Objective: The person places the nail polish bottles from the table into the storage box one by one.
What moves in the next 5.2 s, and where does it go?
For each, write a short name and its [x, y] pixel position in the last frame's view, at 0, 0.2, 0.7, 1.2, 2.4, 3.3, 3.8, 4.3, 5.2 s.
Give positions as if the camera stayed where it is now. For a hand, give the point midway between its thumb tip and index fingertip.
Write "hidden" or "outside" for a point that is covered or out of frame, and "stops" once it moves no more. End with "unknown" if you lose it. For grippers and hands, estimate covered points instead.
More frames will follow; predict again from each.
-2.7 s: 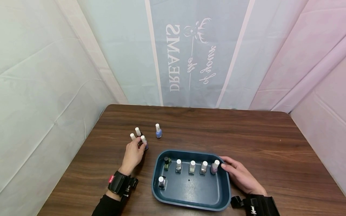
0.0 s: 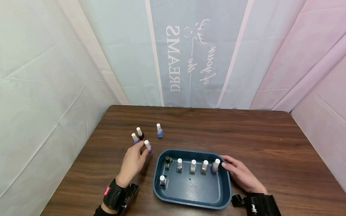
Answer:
light purple nail polish bottle with white cap: [148, 146] [149, 148] [150, 151] [151, 151] [167, 165] [175, 176] [176, 180] stops
left hand: [151, 149] [151, 151] [152, 155] [154, 156] [171, 169] [179, 183] [181, 186] stops

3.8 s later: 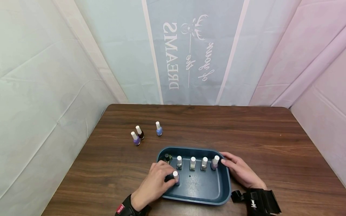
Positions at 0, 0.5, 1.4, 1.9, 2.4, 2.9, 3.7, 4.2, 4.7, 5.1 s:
left hand: [180, 184] [181, 184] [181, 183] [182, 182] [165, 164] [142, 148] [133, 141] [137, 139] stops

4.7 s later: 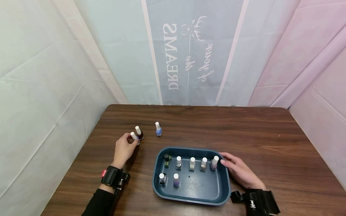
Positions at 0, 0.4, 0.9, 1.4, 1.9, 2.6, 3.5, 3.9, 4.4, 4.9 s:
violet nail polish bottle with white cap: [135, 138] [135, 138] [135, 138] [135, 138] [135, 139] [135, 140] [140, 140] [143, 141] [146, 143] [149, 145]
left hand: [136, 139] [137, 140] [136, 140] [137, 141] [137, 142] [138, 143] [143, 143] [146, 144] [149, 147] [152, 149]

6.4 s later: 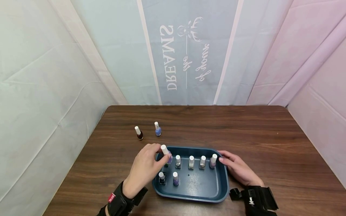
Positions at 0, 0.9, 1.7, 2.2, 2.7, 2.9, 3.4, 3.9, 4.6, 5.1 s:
violet nail polish bottle with white cap: [166, 153] [179, 162] [187, 169] [189, 172] [191, 176] [191, 177] [191, 178] stops
left hand: [169, 158] [183, 167] [191, 173] [193, 176] [194, 181] stops

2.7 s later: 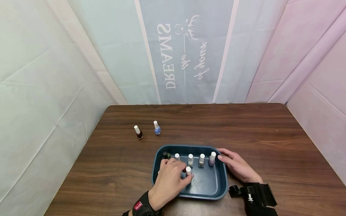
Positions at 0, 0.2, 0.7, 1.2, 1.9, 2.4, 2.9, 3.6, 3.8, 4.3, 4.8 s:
left hand: [192, 178] [192, 180] [193, 181] [194, 181] [194, 180] [193, 181] [193, 181] [194, 181] [195, 179] [186, 166] [160, 147]

